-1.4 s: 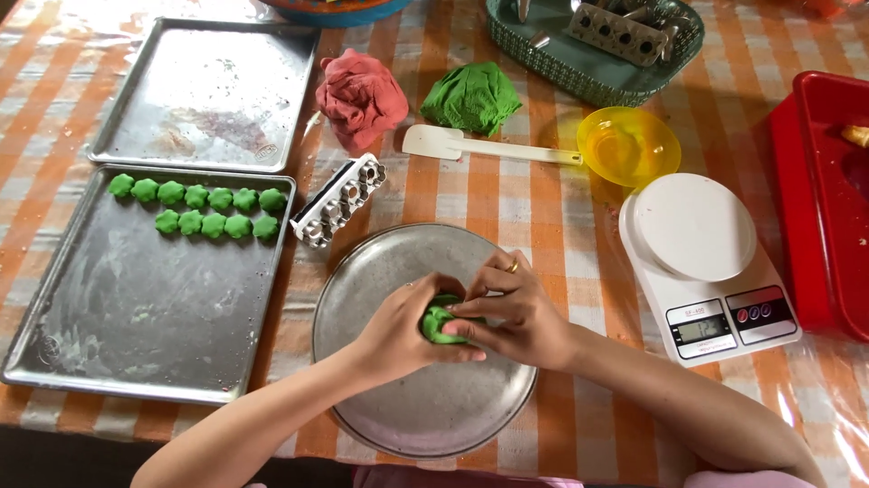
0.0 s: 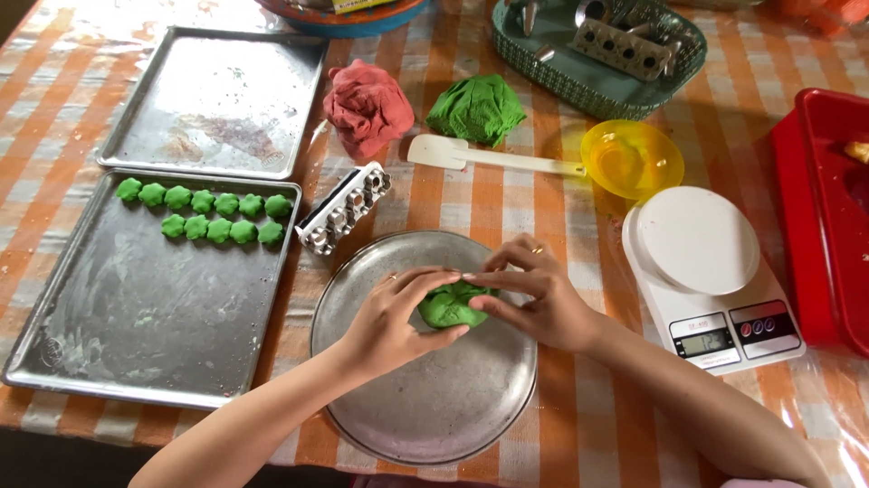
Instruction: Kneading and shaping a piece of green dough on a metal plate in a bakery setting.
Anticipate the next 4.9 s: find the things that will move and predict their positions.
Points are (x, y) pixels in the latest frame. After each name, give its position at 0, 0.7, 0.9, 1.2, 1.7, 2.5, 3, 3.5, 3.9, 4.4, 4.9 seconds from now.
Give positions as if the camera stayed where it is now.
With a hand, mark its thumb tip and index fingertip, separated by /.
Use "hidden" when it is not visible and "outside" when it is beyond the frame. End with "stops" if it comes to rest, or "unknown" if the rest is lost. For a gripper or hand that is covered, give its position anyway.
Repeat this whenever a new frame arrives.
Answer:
small piece of green dough: (455, 305) (455, 317) (450, 318) (466, 316) (463, 319) (466, 320) (469, 320) (463, 319) (459, 321) (471, 311) (462, 321)
left hand: (463, 326)/(459, 276) (458, 314)/(461, 303) (452, 322)/(457, 296) (443, 329)/(452, 309) (446, 336)/(410, 307) (443, 334)/(411, 316) (442, 332)/(413, 317) (444, 334)/(416, 318) (453, 352)/(437, 308) (460, 325)/(458, 298) (470, 356)/(459, 291)
right hand: (469, 299)/(468, 285) (467, 307)/(464, 301) (463, 317)/(462, 313) (482, 298)/(470, 293) (496, 286)/(478, 280) (471, 316)/(466, 298) (492, 298)/(482, 277) (499, 316)/(496, 307) (500, 334)/(471, 269) (480, 331)/(469, 288) (475, 324)/(471, 289)

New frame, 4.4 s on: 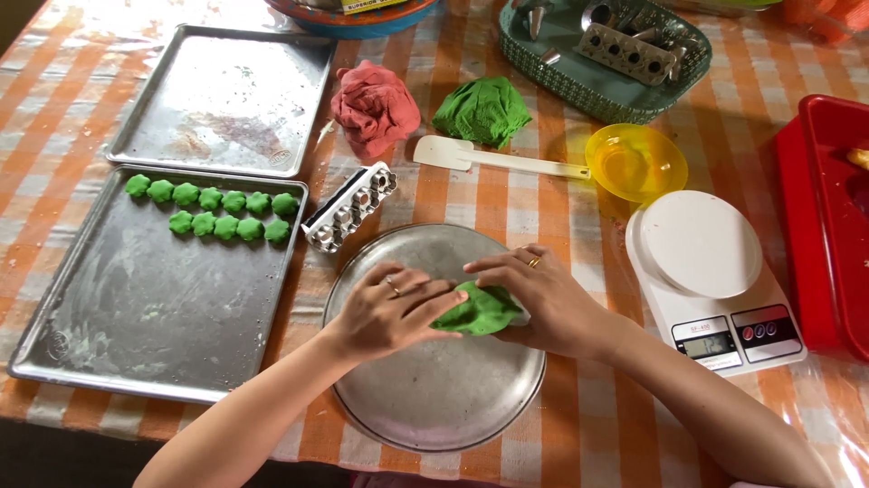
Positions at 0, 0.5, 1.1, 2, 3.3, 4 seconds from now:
small piece of green dough: (475, 309) (466, 318) (470, 313) (479, 313) (458, 308) (449, 291)
left hand: (463, 323)/(463, 295) (473, 354)/(463, 289) (461, 330)/(462, 283) (468, 331)/(469, 290) (467, 334)/(472, 285) (454, 317)/(452, 260)
right hand: (483, 329)/(473, 286) (479, 322)/(476, 287) (473, 342)/(464, 308) (468, 338)/(472, 291) (486, 305)/(486, 291) (476, 309)/(477, 271)

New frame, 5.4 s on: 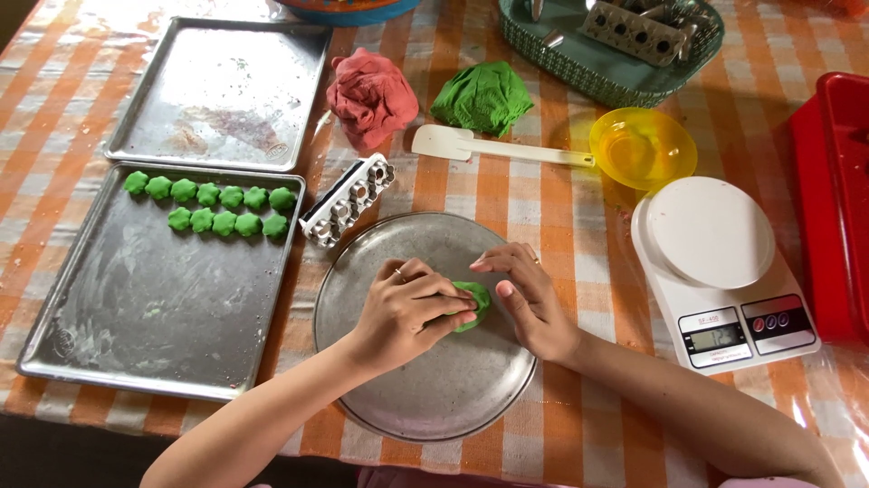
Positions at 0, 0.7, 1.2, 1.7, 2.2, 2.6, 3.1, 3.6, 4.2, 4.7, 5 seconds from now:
left hand: (470, 310)/(469, 307) (445, 333)/(453, 282) (417, 312)/(458, 258) (456, 352)/(462, 271) (459, 333)/(464, 272) (453, 320)/(451, 272) (465, 335)/(459, 278) (452, 306)/(437, 276) (460, 324)/(450, 282) stops
right hand: (506, 280)/(473, 269) (503, 291)/(487, 273) (502, 285)/(484, 271) (468, 326)/(467, 278) (474, 297)/(465, 288) (479, 313)/(470, 256) (500, 270)/(481, 286) (472, 309)/(469, 282) (493, 301)/(498, 298) (497, 300)/(496, 298) (492, 301)/(490, 301)

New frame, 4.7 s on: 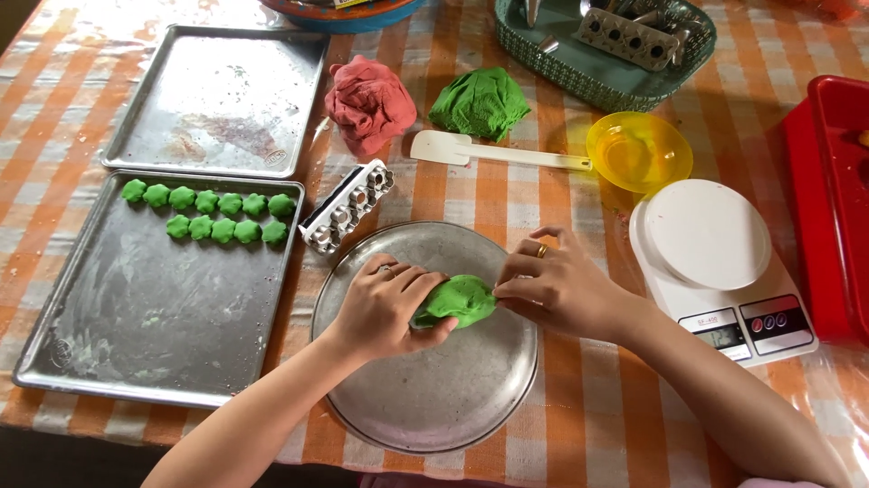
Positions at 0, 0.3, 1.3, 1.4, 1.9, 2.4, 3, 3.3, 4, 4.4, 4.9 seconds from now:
small piece of green dough: (455, 301) (455, 302) (464, 291) (472, 294) (456, 296) (461, 306) (463, 314) (463, 323) (566, 222) (545, 261) (493, 284)
round metal plate: (425, 338) (425, 338) (425, 338) (425, 338) (425, 338) (425, 338) (425, 338) (425, 338) (428, 363) (474, 309) (466, 304)
left hand: (456, 320)/(446, 282) (457, 321)/(448, 284) (456, 320)/(432, 249) (460, 319)/(449, 272) (450, 316)/(454, 278) (461, 328)/(458, 285) (457, 318)/(451, 301) (459, 320)/(449, 308) (377, 460)/(461, 326) (472, 371)/(459, 257) (453, 296)/(450, 256)
right hand: (499, 302)/(497, 299) (493, 302)/(491, 303) (470, 332)/(472, 257) (465, 331)/(463, 269) (472, 319)/(464, 271) (468, 323)/(468, 290) (471, 311)/(474, 301) (475, 307)/(474, 306) (589, 210)/(559, 183) (525, 279)/(520, 231) (460, 287)/(458, 266)

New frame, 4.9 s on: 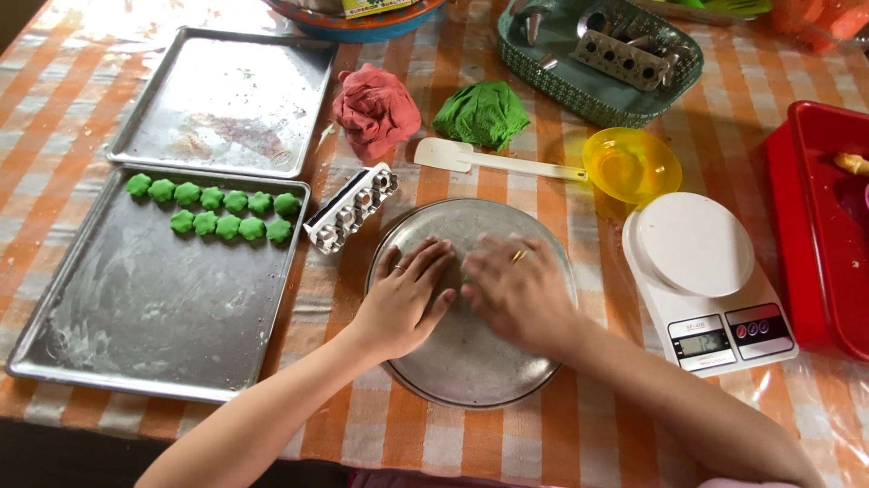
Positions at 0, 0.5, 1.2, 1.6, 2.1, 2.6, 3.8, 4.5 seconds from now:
small piece of green dough: (496, 285) (481, 277) (474, 276) (503, 285) (498, 268) (529, 274) (501, 302) hidden
left hand: (455, 296)/(453, 258) (445, 291)/(454, 258) (450, 293)/(450, 262) (462, 315)/(455, 257) (458, 308)/(446, 264) (464, 316)/(452, 254) (462, 315)/(451, 255) (455, 326)/(452, 257)
right hand: (463, 287)/(462, 268) (453, 257)/(464, 263) (458, 271)/(456, 273) (466, 317)/(466, 326) (447, 264)/(444, 268) (539, 251)/(546, 246) (501, 301)/(478, 287) (449, 326)/(448, 311)

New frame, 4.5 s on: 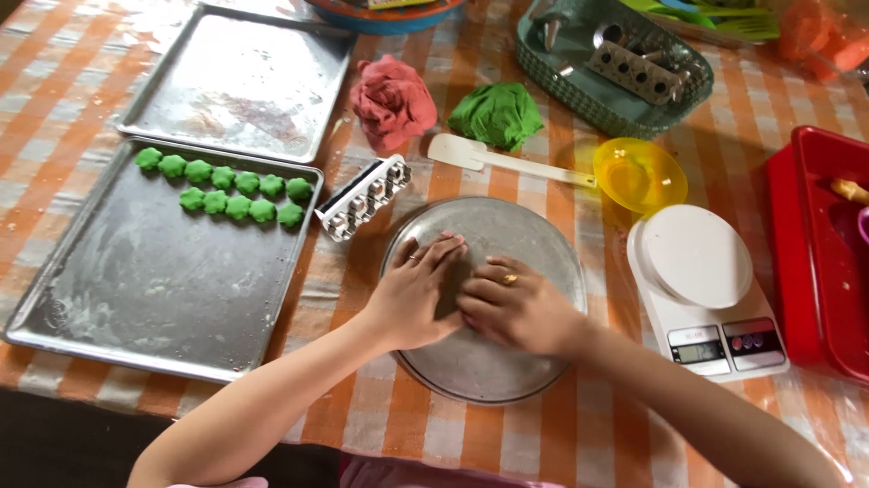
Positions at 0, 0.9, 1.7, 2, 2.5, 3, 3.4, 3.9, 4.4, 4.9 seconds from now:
small piece of green dough: hidden (499, 283) (507, 293) (509, 292) (514, 290) (512, 309) (511, 322) (513, 309) (508, 293) (493, 292)
left hand: (462, 320)/(464, 251) (479, 358)/(462, 253) (523, 342)/(531, 266) (553, 304)/(542, 281) (546, 316)/(526, 296) (551, 323)/(526, 322) (539, 342)/(527, 326) (534, 315)/(527, 313) (539, 301)/(542, 300) (501, 315)/(513, 284)
right hand: (461, 318)/(459, 304) (476, 286)/(475, 294) (564, 239)/(570, 221) (552, 250)/(556, 224) (544, 255)/(548, 226) (544, 254)/(545, 230) stops

